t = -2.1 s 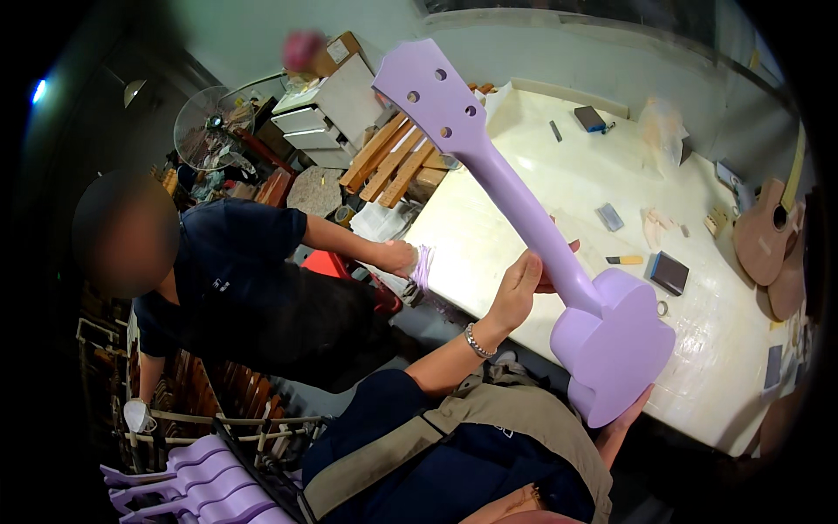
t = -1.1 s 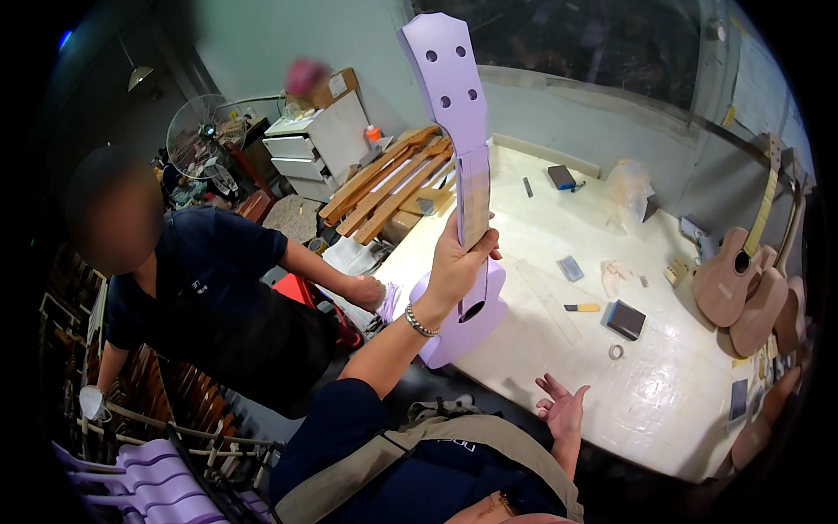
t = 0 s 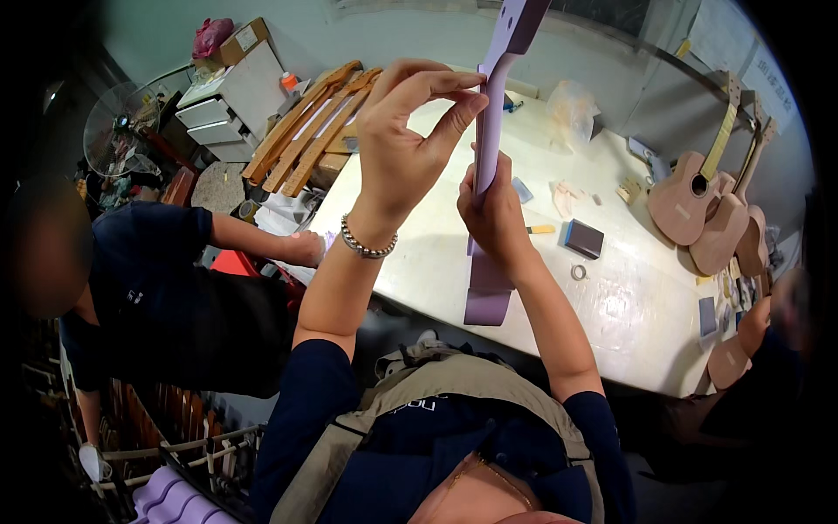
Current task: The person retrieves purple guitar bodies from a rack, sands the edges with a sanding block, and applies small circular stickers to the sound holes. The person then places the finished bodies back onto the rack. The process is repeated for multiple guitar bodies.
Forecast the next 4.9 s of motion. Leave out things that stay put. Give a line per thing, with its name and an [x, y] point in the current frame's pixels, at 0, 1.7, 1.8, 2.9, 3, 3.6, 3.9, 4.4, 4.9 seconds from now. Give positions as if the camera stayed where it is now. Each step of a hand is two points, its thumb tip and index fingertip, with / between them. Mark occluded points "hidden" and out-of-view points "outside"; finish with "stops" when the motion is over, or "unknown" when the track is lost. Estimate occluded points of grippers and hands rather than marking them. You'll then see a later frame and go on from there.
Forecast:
purple ukulele body: [488, 223] [537, 221] [535, 221] [494, 294] [495, 297] [498, 291] [494, 284] stops
yellow utility knife: [540, 229] hidden hidden [534, 233] [532, 234] [507, 210] [484, 212] [499, 235] [506, 237]
strip of purple masking tape: [481, 89] [330, 345] [358, 366] hidden hidden hidden hidden hidden hidden
left hand: [480, 103]/[472, 80] [358, 368]/[356, 364] [357, 347]/[356, 344] [482, 260]/[479, 259] [489, 266]/[477, 258] [498, 271]/[478, 255] [472, 257]/[480, 255] [456, 256]/[475, 257] [457, 255]/[473, 256]
right hand: [464, 189]/[484, 146] [548, 178]/[588, 149] [545, 177]/[579, 145] [540, 241]/[536, 229] [541, 236]/[536, 229] [501, 214]/[496, 211] [480, 224]/[477, 220] [496, 252]/[492, 248] [504, 256]/[504, 257]

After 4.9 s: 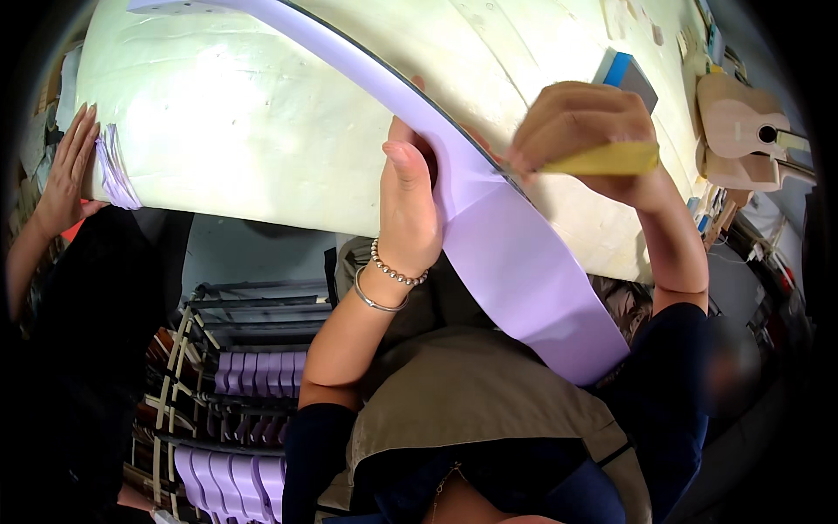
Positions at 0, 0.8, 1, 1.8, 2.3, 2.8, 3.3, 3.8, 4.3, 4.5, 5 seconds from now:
purple ukulele body: [481, 210] [482, 203] [473, 203] [480, 201] [483, 207] [491, 204] [519, 184] outside [360, 46] [320, 42] [319, 37]
black and blue sanding block: [630, 83] [631, 87] [596, 115] [532, 148] [497, 119] outside outside [647, 167] [545, 202] [540, 201] [495, 123]
yellow utility knife: [585, 161] hidden hidden hidden outside stops
left hand: [390, 151]/[416, 84] [457, 131]/[423, 89] [416, 118]/[419, 87] [413, 116]/[436, 96] [421, 127]/[433, 97] [438, 130]/[437, 91] [587, 83]/outside [402, 12]/outside [426, 52]/outside unknown
right hand: [535, 167]/[533, 166] [613, 107]/[625, 52] [592, 132]/[591, 51] [529, 145]/[517, 89] [463, 59]/[455, 32] outside unknown

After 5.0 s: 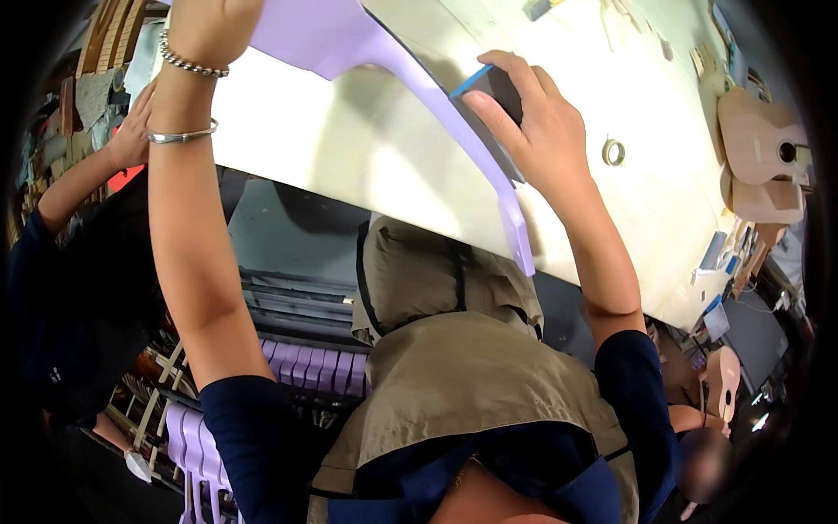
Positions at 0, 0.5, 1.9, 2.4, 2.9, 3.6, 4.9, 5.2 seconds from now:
purple ukulele body: [347, 39] [363, 52] [325, 45] [303, 16] [473, 81] [405, 509] [373, 505] [375, 505]
black and blue sanding block: [491, 115] [443, 51] [493, 136] [594, 129] [607, 122] stops
left hand: outside outside outside [373, 36]/outside [565, 284]/[604, 285] [510, 487]/[537, 506] [493, 460]/[518, 473] [491, 458]/[515, 473]
right hand: [476, 110]/[498, 74] [397, 18]/outside [487, 131]/[495, 96] [585, 161]/[605, 123] [549, 415]/[625, 327] outside outside outside

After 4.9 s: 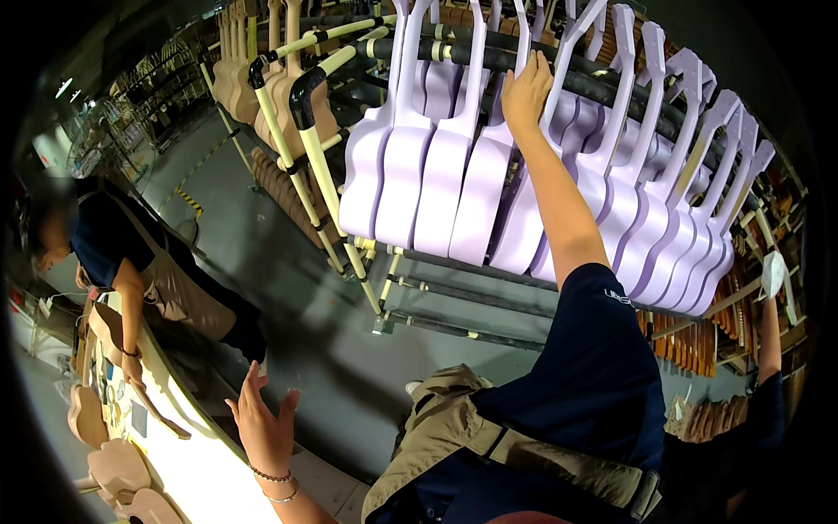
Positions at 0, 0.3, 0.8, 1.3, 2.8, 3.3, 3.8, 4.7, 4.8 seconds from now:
purple ukulele body: [452, 141] [452, 141] [443, 146] [318, 464] outside outside outside outside outside
left hand: [292, 396]/[253, 364] [296, 400]/[257, 367] [312, 427]/[273, 400] outside outside outside outside outside outside
right hand: [509, 70]/[532, 50] [472, 58]/[499, 29] [444, 54]/[445, 28] outside outside outside outside outside outside

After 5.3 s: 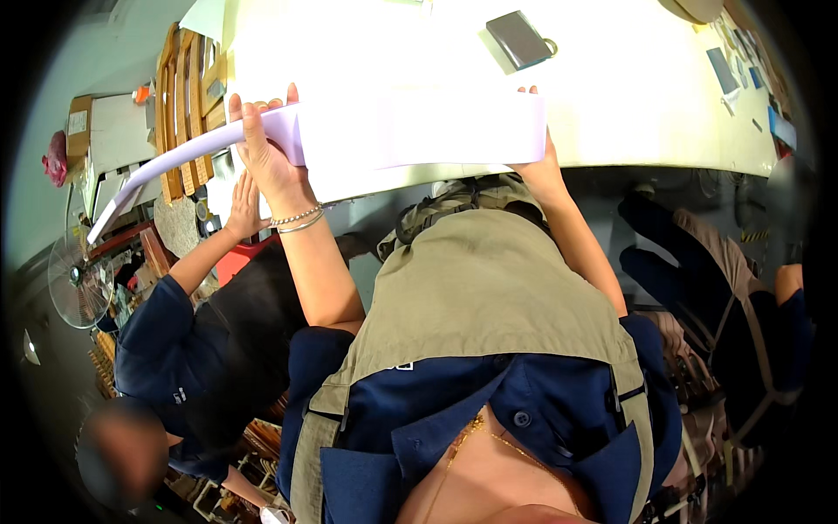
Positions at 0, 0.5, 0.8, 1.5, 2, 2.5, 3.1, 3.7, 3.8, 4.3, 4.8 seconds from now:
purple ukulele body: [334, 131] [409, 95] [458, 83] [357, 96] [367, 101] [367, 109] [366, 128] [366, 125] [364, 125] [374, 122] [374, 122]
small roll of tape: [550, 47] [550, 47] [550, 47] [550, 47] [550, 47] [550, 47] [550, 47] [550, 47] [555, 52] [560, 97] [473, 130]
left hand: [247, 108]/[240, 98] [307, 85]/[314, 22] [426, 46]/outside [272, 91]/[296, 85] [276, 86]/[302, 75] [273, 89]/[290, 74] [289, 125]/[304, 117] [302, 117]/[317, 112] [308, 115]/[327, 116] [384, 124]/[343, 103] [448, 138]/[457, 122]
right hand: [491, 151]/[530, 91] [524, 139]/[569, 78] [509, 138]/[551, 72] [575, 129]/[538, 103] [583, 130]/[543, 107] [568, 132]/[547, 126] [423, 161]/[438, 95] [565, 68]/[559, 55] [563, 68]/[566, 59] [573, 90]/[565, 92] [483, 142]/[482, 136]

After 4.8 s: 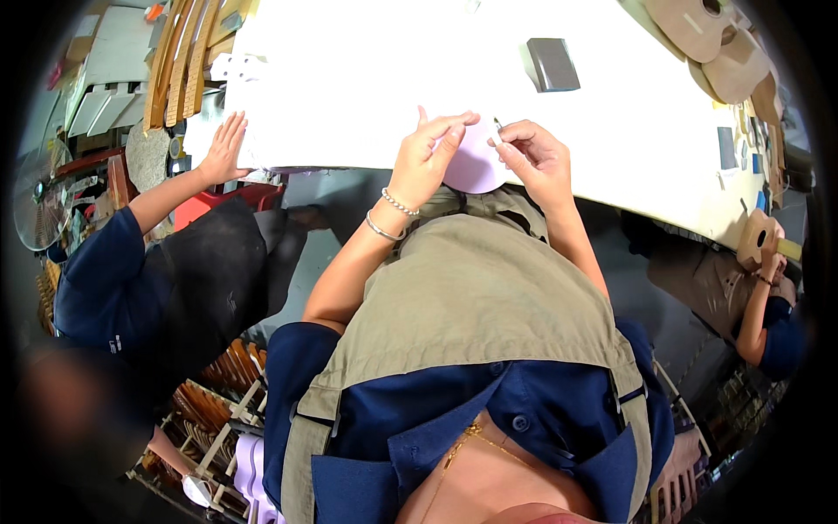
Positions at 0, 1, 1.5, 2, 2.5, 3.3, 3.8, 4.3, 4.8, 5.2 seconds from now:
purple ukulele body: [393, 98] [393, 98] [393, 98] [361, 115] [360, 77] [372, 77] [369, 75] [366, 67] [372, 37] [411, 49]
small roll of tape: [499, 132] [563, 131] [602, 111] [629, 97] [629, 97] [629, 97] [629, 97] [629, 97] [572, 31] outside
left hand: [466, 133]/[475, 121] [479, 185]/[477, 185] [406, 131]/[392, 133] [317, 80]/[272, 100] [302, 35]/[312, 33] [280, 28]/[296, 12] [272, 21]/outside [256, 16]/outside outside outside
right hand: [500, 147]/[499, 140] [568, 126]/[562, 119] [620, 100]/[633, 89] [535, 153]/[543, 133] [511, 177]/[525, 151] [504, 174]/[522, 138] [506, 175]/[524, 140] [592, 132]/[600, 121] [575, 32]/[570, 29] [499, 28]/[500, 19]

